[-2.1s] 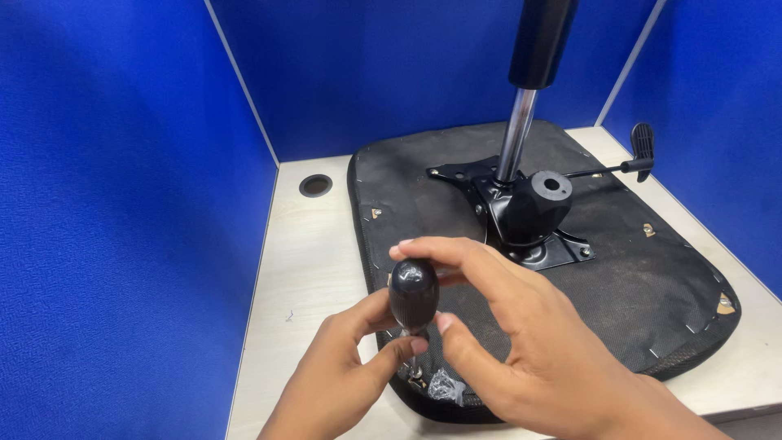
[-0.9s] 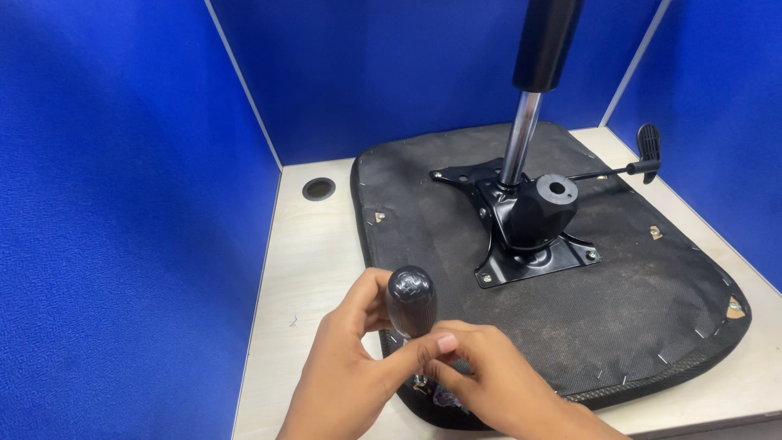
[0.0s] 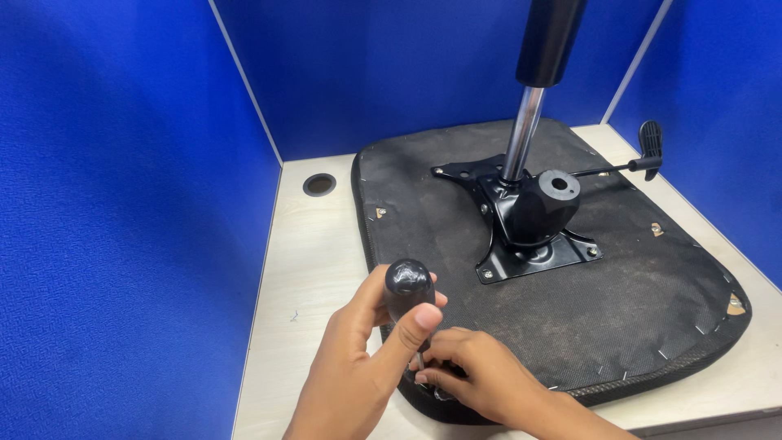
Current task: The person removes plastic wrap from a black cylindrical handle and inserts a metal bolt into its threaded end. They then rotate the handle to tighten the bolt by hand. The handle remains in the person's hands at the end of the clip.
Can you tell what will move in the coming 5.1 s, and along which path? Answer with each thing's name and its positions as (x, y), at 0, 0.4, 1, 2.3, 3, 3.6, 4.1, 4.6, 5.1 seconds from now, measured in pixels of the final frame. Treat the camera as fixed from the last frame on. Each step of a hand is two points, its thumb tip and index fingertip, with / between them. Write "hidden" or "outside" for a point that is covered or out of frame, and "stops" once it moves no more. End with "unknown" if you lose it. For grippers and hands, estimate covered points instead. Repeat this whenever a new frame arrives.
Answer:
black-handled screwdriver: (409, 299) (421, 307) (412, 308) (431, 304) (430, 300) (419, 301) (433, 307) (425, 303) (429, 309)
left hand: (432, 304)/(432, 291) (467, 316)/(434, 315) (461, 318)/(423, 314) (454, 337)/(433, 302) (444, 342)/(438, 301) (449, 341)/(438, 301) (444, 345)/(431, 304) (440, 339)/(443, 289) (431, 348)/(430, 299)
right hand: (419, 380)/(424, 371) (419, 386)/(422, 361) (437, 319)/(420, 299) (453, 298)/(417, 254) (438, 316)/(419, 268) (415, 325)/(400, 256) (409, 337)/(396, 271) (433, 319)/(402, 264) (404, 339)/(387, 268)

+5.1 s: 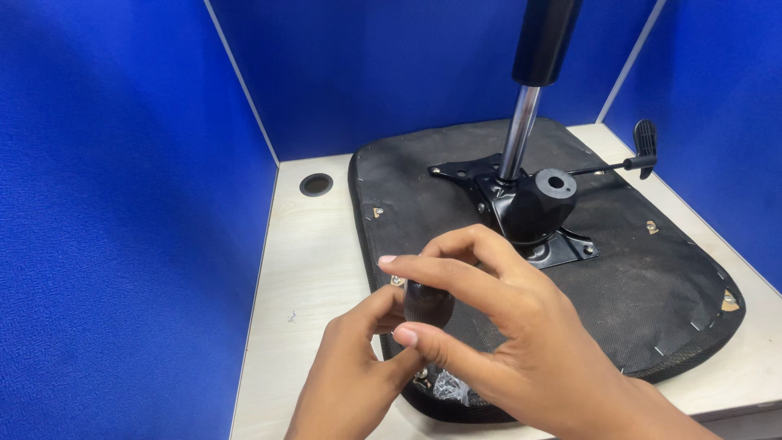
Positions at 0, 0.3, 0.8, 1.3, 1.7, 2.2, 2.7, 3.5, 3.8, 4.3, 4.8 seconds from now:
left hand: (429, 348)/(428, 299) (438, 336)/(434, 292) (428, 343)/(427, 303) (434, 345)/(425, 315) (443, 350)/(433, 315) (428, 350)/(425, 310) (439, 353)/(430, 325) (432, 356)/(427, 316) (429, 357)/(435, 318) (429, 350)/(421, 325) (443, 356)/(435, 332)
right hand: (403, 339)/(385, 268) (424, 331)/(398, 259) (418, 340)/(398, 251) (420, 326)/(404, 246) (414, 333)/(401, 249) (420, 340)/(394, 270) (415, 326)/(409, 262) (443, 329)/(410, 252) (417, 352)/(393, 278) (440, 316)/(418, 249) (424, 328)/(395, 273)

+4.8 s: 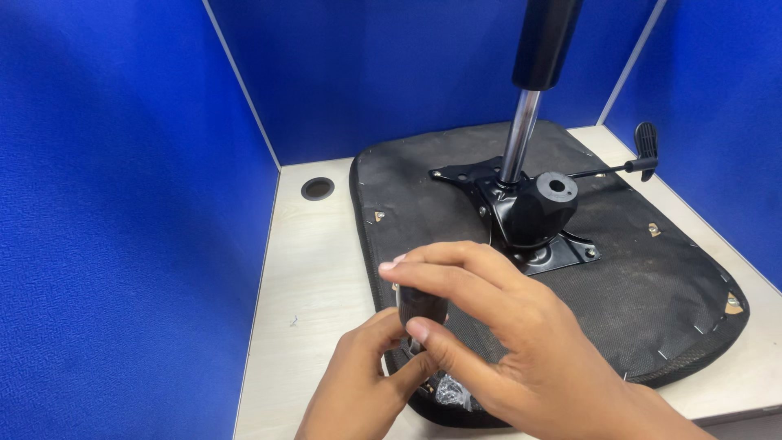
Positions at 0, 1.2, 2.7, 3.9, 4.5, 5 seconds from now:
black-handled screwdriver: (422, 310) (432, 307) (433, 304) (420, 296) (432, 288) (421, 291)
left hand: (443, 358)/(435, 334) (431, 363)/(430, 333) (445, 363)/(433, 318) (430, 338)/(413, 314) (430, 336)/(429, 310) (435, 326)/(432, 310)
right hand: (423, 332)/(394, 276) (438, 328)/(411, 245) (418, 327)/(405, 253) (408, 322)/(392, 248) (433, 302)/(409, 235) (411, 325)/(392, 244)

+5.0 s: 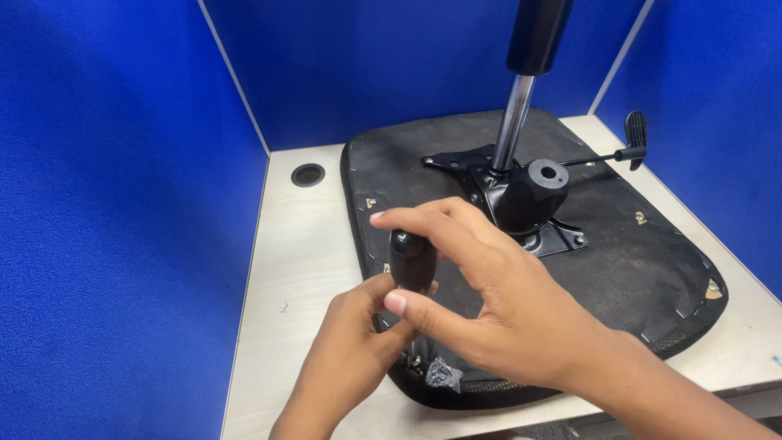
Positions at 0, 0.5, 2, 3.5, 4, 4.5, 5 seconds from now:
black-handled screwdriver: (413, 274) (409, 274) (488, 238) (428, 263) (426, 263) (429, 263) (430, 269)
left hand: (427, 309)/(424, 294) (412, 322)/(408, 298) (427, 360)/(406, 356) (428, 377)/(410, 365) stops
right hand: (402, 305)/(384, 225) (418, 287)/(389, 216) (466, 236)/(461, 195) (404, 270)/(399, 224) (400, 275)/(395, 228) (403, 277)/(398, 226) (404, 282)/(400, 237)

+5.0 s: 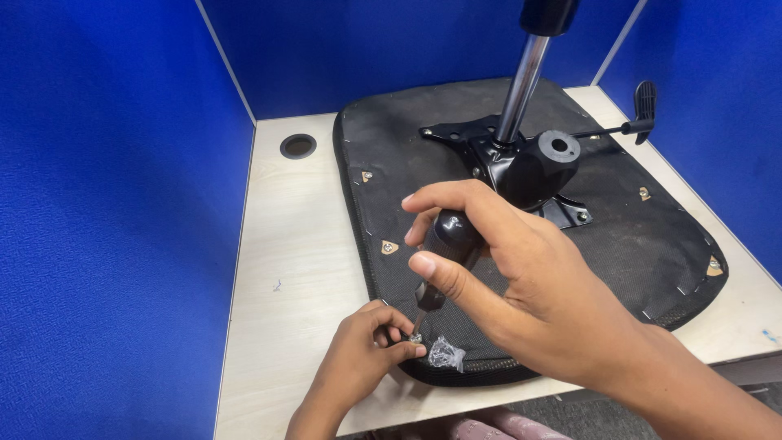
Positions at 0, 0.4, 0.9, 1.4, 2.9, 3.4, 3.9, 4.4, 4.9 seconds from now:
black-handled screwdriver: (445, 252) (444, 254) (433, 252) (426, 256) (417, 258) (413, 259) (422, 254) (429, 254) (413, 256)
left hand: (425, 357)/(409, 347) (425, 357)/(411, 345) (426, 355)/(414, 336) (426, 350)/(423, 329) (425, 296)/(417, 260) (438, 296)/(417, 268) (444, 295)/(423, 271) (433, 297)/(428, 253) (440, 310)/(422, 282)
right hand: (417, 267)/(409, 215) (415, 270)/(414, 220) (416, 241)/(393, 205) (414, 249)/(411, 223) (413, 269)/(403, 221) (423, 254)/(407, 212) (419, 254)/(410, 220) (444, 234)/(424, 196) (422, 260)/(412, 201)

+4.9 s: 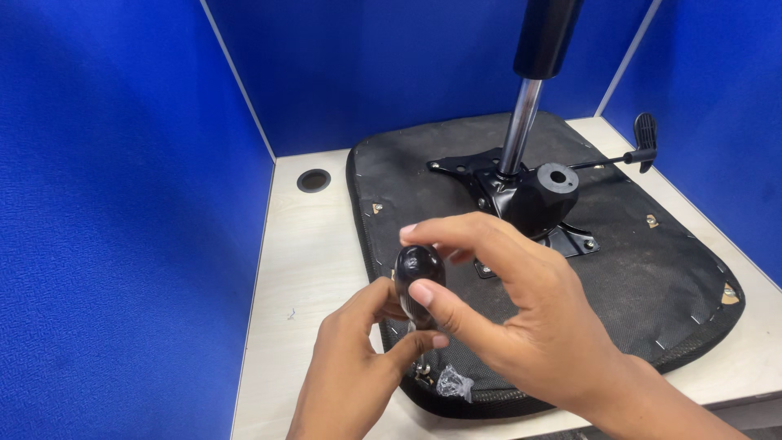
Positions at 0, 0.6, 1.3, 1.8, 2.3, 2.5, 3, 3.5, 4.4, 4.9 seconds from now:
black-handled screwdriver: (418, 288) (435, 289) (436, 290) (435, 286) (436, 289) (437, 287) (438, 287) (439, 288) (433, 275) (434, 283)
left hand: (446, 340)/(429, 313) (442, 330)/(437, 290) (455, 336)/(436, 302) (433, 332)/(430, 308) (456, 340)/(435, 306) (441, 335)/(432, 304) (447, 346)/(424, 318) (435, 341)/(431, 309) (438, 338)/(437, 303) (461, 340)/(431, 320)
right hand: (423, 293)/(413, 240) (427, 288)/(425, 249) (417, 303)/(418, 262) (448, 291)/(422, 237) (422, 297)/(416, 257) (438, 282)/(420, 246) (423, 301)/(407, 239) (454, 293)/(418, 233) (442, 280)/(421, 209) (417, 301)/(409, 218)

